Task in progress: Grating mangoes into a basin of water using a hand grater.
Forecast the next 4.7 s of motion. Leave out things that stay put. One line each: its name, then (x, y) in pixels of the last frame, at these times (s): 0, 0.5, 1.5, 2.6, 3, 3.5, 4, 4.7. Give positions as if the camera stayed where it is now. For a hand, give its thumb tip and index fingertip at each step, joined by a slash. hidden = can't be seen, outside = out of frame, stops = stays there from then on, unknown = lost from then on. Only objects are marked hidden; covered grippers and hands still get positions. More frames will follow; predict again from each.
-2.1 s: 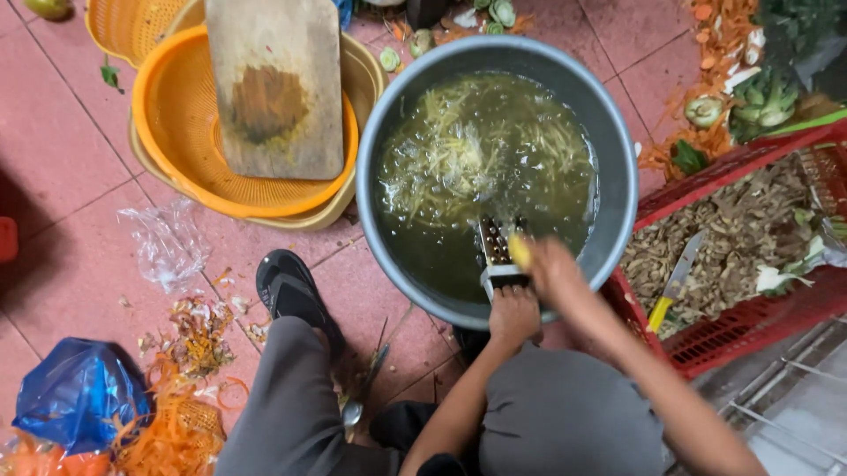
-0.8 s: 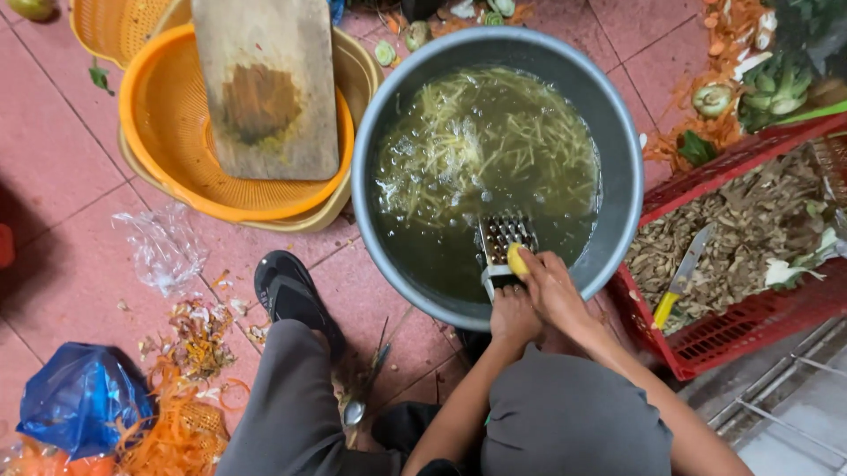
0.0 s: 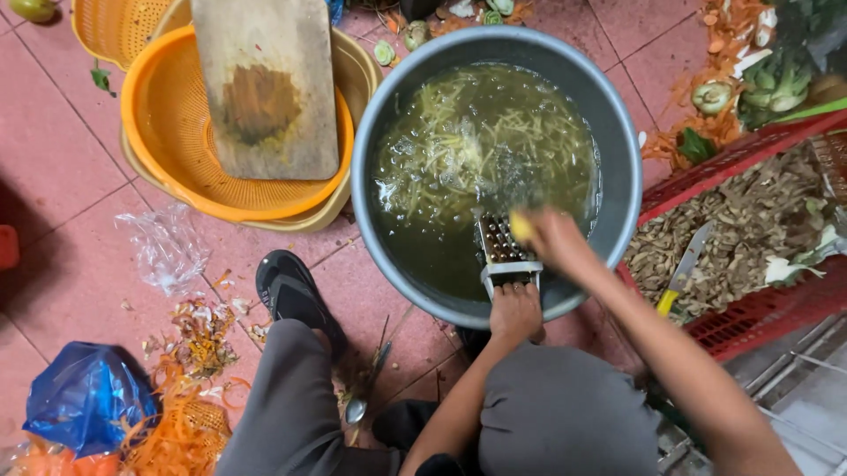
small peeled mango piece: (521, 227) (516, 205) (503, 209) (498, 190) (515, 200) (505, 220) (511, 180) hidden
right hand: (525, 237)/(518, 215) (525, 213)/(516, 191) (513, 218)/(503, 198) (504, 191)/(495, 180) (521, 210)/(512, 192) (516, 227)/(504, 208) (517, 186)/(511, 168) (523, 184)/(514, 174)

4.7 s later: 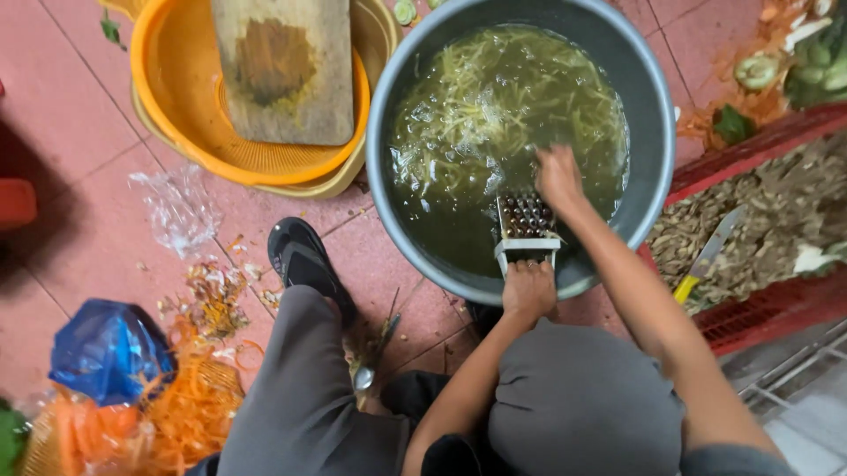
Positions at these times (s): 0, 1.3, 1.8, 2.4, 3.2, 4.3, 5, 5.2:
metal box grater: (527, 229) (513, 230) (519, 229) (516, 236) (509, 237) (519, 228) (514, 233) (520, 229)
small peeled mango piece: hidden (522, 213) (524, 152) (516, 170) (506, 194) hidden (523, 215) (528, 217)
left hand: (552, 289)/(539, 275) (545, 302)/(535, 273) (540, 284)/(533, 276) (536, 286)/(532, 282) (534, 287)/(529, 282) (540, 281)/(534, 278) (547, 304)/(536, 278) (545, 280)/(537, 276)
right hand: (542, 164)/(533, 153) (539, 234)/(525, 213) (533, 157)/(524, 144) (524, 181)/(511, 171) (522, 207)/(509, 195) (523, 161)/(518, 157) (539, 226)/(529, 217) (531, 190)/(521, 176)

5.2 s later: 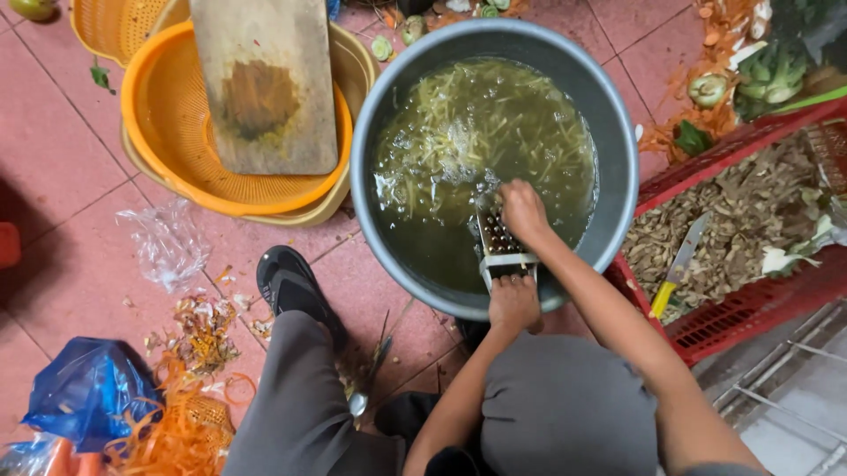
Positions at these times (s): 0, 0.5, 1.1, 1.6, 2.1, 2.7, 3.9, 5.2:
small peeled mango piece: (509, 229) (519, 233) (522, 231) (524, 229) (518, 209) (521, 249) (525, 227) (520, 225)
left hand: (530, 290)/(522, 287) (535, 286)/(528, 283) (529, 293)/(523, 290) (535, 314)/(528, 297) (535, 324)/(525, 297) (533, 314)/(524, 296) (533, 315)/(524, 293) (538, 325)/(522, 292)
right hand: (511, 204)/(500, 191) (545, 231)/(527, 233) (510, 196)/(503, 190) (547, 233)/(531, 229) (526, 213)/(520, 209) (543, 244)/(522, 241) (530, 227)/(524, 219) (534, 220)/(528, 222)

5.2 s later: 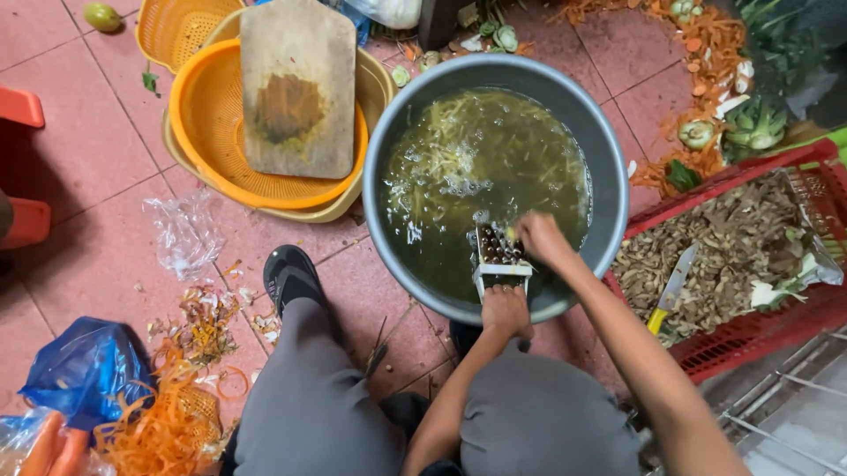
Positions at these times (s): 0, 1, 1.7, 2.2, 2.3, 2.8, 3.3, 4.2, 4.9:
metal box grater: (500, 255) (501, 250) (500, 248) (494, 203) (506, 188) (525, 205) (468, 237) (451, 236) (455, 230)
small peeled mango piece: (512, 233) hidden (528, 253) (531, 217) (531, 211) (553, 211) (493, 236) hidden (464, 242)
left hand: (526, 328)/(512, 297) (523, 313)/(514, 293) (521, 309)/(516, 291) (517, 234)/(505, 225) (516, 181)/(503, 170) (532, 186)/(512, 178) (441, 277)/(430, 269) (395, 259)/(393, 225) (401, 254)/(400, 227)
right hand: (525, 228)/(519, 230) (527, 201)/(520, 199) (532, 259)/(537, 247) (529, 221)/(523, 217) (534, 214)/(530, 204) (555, 215)/(553, 203) (499, 238)/(498, 227) (471, 256)/(463, 248) (472, 250)/(470, 243)

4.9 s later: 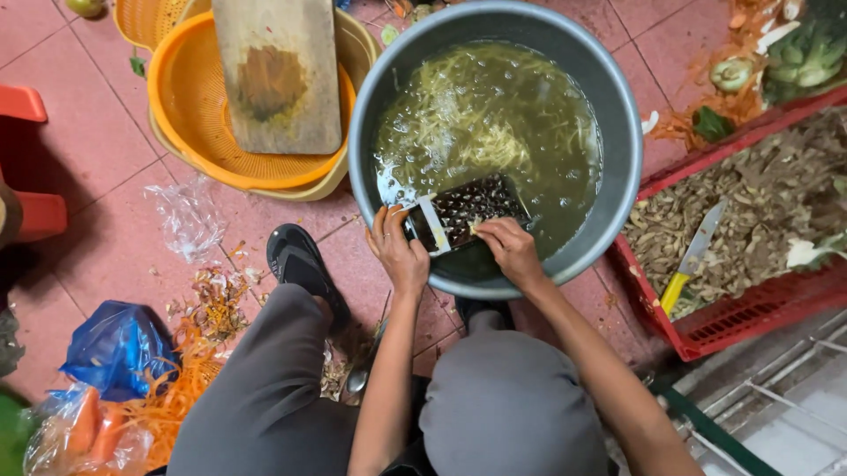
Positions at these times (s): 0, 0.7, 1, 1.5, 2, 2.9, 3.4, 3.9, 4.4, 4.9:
metal box grater: (463, 214) (471, 209) (469, 213) (472, 217) (469, 216) (485, 226) (492, 259) (468, 225) (471, 232) (503, 247)
larger peeled yellow mango: hidden hidden hidden hidden hidden hidden hidden hidden (407, 109) (463, 169)
left hand: (409, 241)/(406, 214) (412, 241)/(407, 214) (413, 239)/(408, 214) (416, 239)/(411, 212) (413, 241)/(408, 217) (463, 272)/(443, 253) (505, 298)/(488, 286) (504, 300)/(484, 280) (465, 262)/(451, 245) (469, 168)/(452, 152)
right hand: (482, 234)/(480, 226) (479, 234)/(473, 229) (490, 232)/(482, 227) (484, 236)/(481, 231) (489, 234)/(485, 228) (525, 110)/(539, 88) (388, 193)/(384, 156) (413, 112)/(403, 115) (419, 121)/(409, 98) (464, 194)/(458, 151)

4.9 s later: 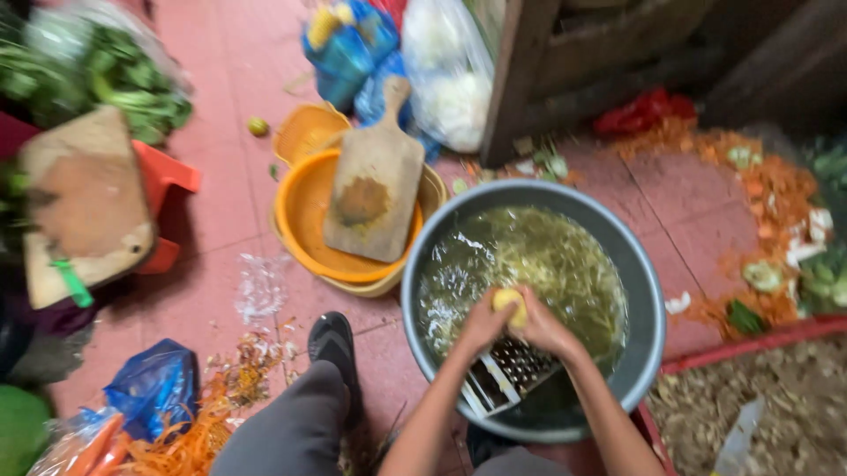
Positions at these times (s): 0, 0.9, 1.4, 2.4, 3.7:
larger peeled yellow mango: (510, 305) (523, 307) (592, 301) hidden (530, 289)
left hand: (515, 305)/(503, 290) (519, 288)/(525, 288) (512, 289)/(515, 274) (495, 295)/(489, 274) (473, 265)/(475, 244)
right hand: (506, 327)/(508, 290) (560, 309)/(561, 301) (574, 305)/(600, 288) (600, 295)/(593, 285) (517, 302)/(551, 269)

